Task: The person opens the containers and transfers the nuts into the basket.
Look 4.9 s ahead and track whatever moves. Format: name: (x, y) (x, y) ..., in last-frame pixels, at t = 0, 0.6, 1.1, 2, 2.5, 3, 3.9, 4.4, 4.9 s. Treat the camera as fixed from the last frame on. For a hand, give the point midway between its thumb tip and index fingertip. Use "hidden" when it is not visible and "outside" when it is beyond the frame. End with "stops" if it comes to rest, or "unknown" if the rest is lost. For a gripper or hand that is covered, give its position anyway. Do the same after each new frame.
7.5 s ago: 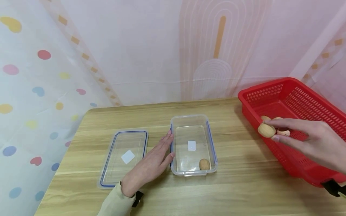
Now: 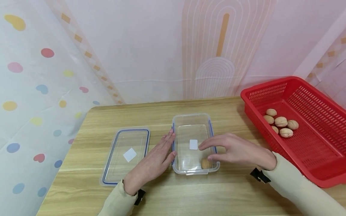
light brown walnut: (206, 163) (206, 163) (206, 163) (205, 163) (204, 163) (202, 159) (202, 156) (209, 155) (222, 152)
right hand: (196, 154) (193, 157) (194, 160) (195, 164) (195, 165) (192, 160) (193, 156) (199, 155) (213, 152)

